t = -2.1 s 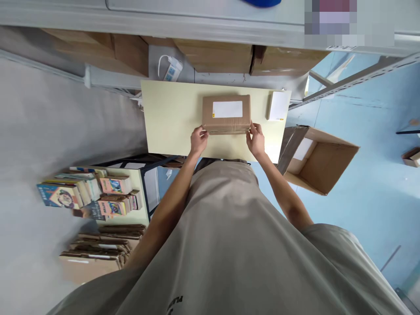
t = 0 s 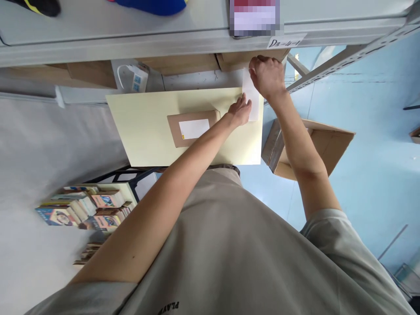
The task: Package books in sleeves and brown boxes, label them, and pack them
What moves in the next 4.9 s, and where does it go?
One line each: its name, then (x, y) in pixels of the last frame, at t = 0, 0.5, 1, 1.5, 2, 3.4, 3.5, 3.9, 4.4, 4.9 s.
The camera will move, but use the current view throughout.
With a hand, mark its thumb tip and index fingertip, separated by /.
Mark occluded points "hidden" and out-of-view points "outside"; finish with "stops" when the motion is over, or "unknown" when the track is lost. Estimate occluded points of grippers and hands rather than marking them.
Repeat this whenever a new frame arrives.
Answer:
white label with yellow mark: (250, 88) (248, 83) (249, 84) (250, 81) (264, 72) (207, 156) (199, 162) (148, 176) (91, 181) (76, 179)
left hand: (249, 118)/(250, 100) (248, 115)/(247, 98) (260, 123)/(251, 99) (259, 121)/(250, 99) (261, 121)/(251, 99) (193, 156)/(191, 154) (185, 157)/(184, 155) (139, 171)/(143, 166) (86, 178)/(96, 173) (72, 180)/(82, 169)
right hand: (247, 74)/(249, 75) (248, 66)/(246, 65) (238, 68)/(243, 65) (238, 66)/(247, 64) (275, 57)/(274, 62) (223, 149)/(231, 146) (214, 155)/(224, 151) (170, 165)/(184, 157) (113, 169)/(133, 158) (95, 165)/(119, 157)

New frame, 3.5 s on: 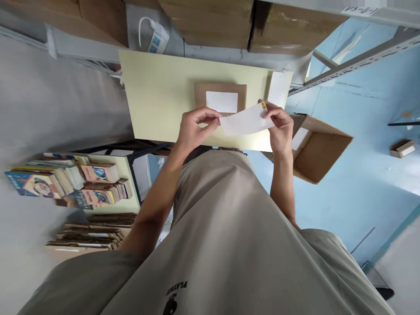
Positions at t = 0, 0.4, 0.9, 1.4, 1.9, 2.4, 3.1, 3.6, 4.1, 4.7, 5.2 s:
white label with yellow mark: (246, 121) (200, 126) (141, 122) (123, 119) (82, 108) (104, 110) (124, 130) (130, 129) (142, 117) (194, 110) (211, 118)
label backing paper: hidden hidden hidden hidden hidden (101, 107) (79, 97) (62, 60) hidden hidden hidden
left hand: (220, 120)/(218, 119) (174, 124)/(175, 122) (110, 123)/(118, 122) (92, 122)/(102, 115) (79, 123)/(90, 113) (102, 122)/(102, 114) (53, 87)/(79, 99) (34, 35)/(52, 62) (141, 129)/(142, 112) (174, 102)/(176, 111) (191, 109)/(194, 120)
right hand: (263, 115)/(263, 120) (214, 120)/(222, 119) (150, 114)/(168, 110) (125, 108)/(148, 108) (76, 124)/(100, 127) (108, 126)/(120, 130) (123, 136)/(133, 139) (132, 134)/(141, 137) (144, 115)/(159, 123) (214, 107)/(218, 113) (227, 116)/(230, 122)

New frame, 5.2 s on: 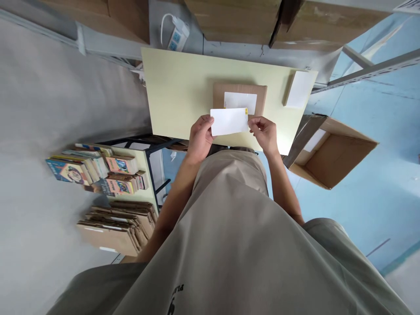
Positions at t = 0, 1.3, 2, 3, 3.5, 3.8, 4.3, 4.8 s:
white label with yellow mark: (230, 121) (242, 102) stops
left hand: (211, 113)/(212, 122) (231, 95)/(224, 98) (227, 97)/(223, 99) (226, 96)/(224, 98) (226, 95)/(224, 98) (226, 94)/(223, 97) (229, 108)/(224, 98) (232, 101)/(226, 97)
right hand: (245, 119)/(247, 124) (253, 100)/(259, 107) (251, 100)/(257, 108) (253, 100)/(257, 107) (253, 99)/(257, 106) (252, 99)/(257, 106) (247, 105)/(256, 107) (248, 99)/(255, 104)

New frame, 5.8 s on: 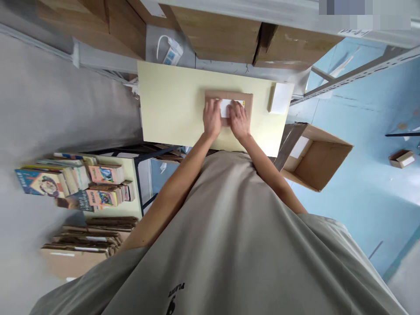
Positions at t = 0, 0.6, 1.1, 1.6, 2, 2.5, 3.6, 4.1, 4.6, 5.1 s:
small brown cardboard box: (228, 108) (228, 108) (230, 108) (230, 136) (227, 139) (302, 153) (287, 147) (278, 138) (275, 132) (275, 131)
white label with yellow mark: (228, 108) (229, 106) (231, 106) (232, 120) (232, 131) (320, 153) hidden hidden hidden hidden
left hand: (224, 108)/(223, 103) (231, 115)/(230, 101) (219, 126)/(206, 109) (214, 137)/(209, 129) (215, 143)/(209, 135) (298, 161)/(298, 149) (293, 146)/(296, 137) (289, 137)/(289, 128) (286, 129)/(285, 119) (287, 137)/(286, 129)
right hand: (231, 111)/(228, 104) (230, 112)/(236, 101) (253, 119)/(253, 119) (249, 147)/(247, 140) (246, 157)/(245, 146) (317, 176)/(309, 174) unknown

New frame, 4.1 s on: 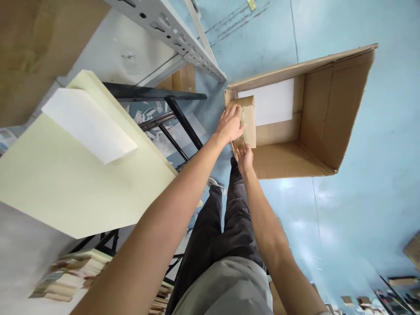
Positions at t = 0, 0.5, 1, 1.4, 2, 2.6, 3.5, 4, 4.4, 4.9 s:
small brown cardboard box: (244, 123) (237, 114) (238, 111) (238, 111) hidden hidden hidden hidden hidden hidden
blue illustrated children's book: (49, 299) (49, 299) (49, 299) (49, 299) (49, 299) (49, 299) (49, 299) (49, 299) (51, 298) (62, 307)
left hand: (247, 124)/(242, 105) (238, 111)/(231, 92) (240, 132)/(235, 114) (242, 175)/(235, 150) (96, 294)/(93, 267) outside outside outside/(70, 313) (57, 311)/(58, 305) outside/(76, 312)

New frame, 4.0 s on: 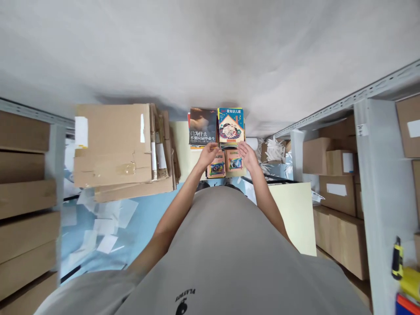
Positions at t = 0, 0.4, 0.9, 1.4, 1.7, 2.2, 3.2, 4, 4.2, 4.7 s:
blue illustrated children's book: (231, 125) (231, 126) (222, 137) (165, 125) (156, 129) (158, 133) (301, 218) (328, 256) (328, 256) (332, 239)
left hand: (219, 149)/(217, 146) (228, 143)/(228, 138) (214, 146)/(213, 147) (143, 140)/(151, 136) (137, 142)/(142, 141) (144, 144)/(146, 143) (298, 230)/(288, 218) (327, 251)/(317, 232) (332, 260)/(317, 248) (323, 249)/(317, 246)
right hand: (243, 144)/(241, 143) (236, 141)/(239, 133) (232, 148)/(236, 146) (166, 136)/(176, 134) (152, 134)/(163, 136) (154, 139)/(166, 139) (296, 233)/(295, 226) (338, 269)/(324, 249) (337, 269)/(321, 246) (337, 257)/(326, 237)

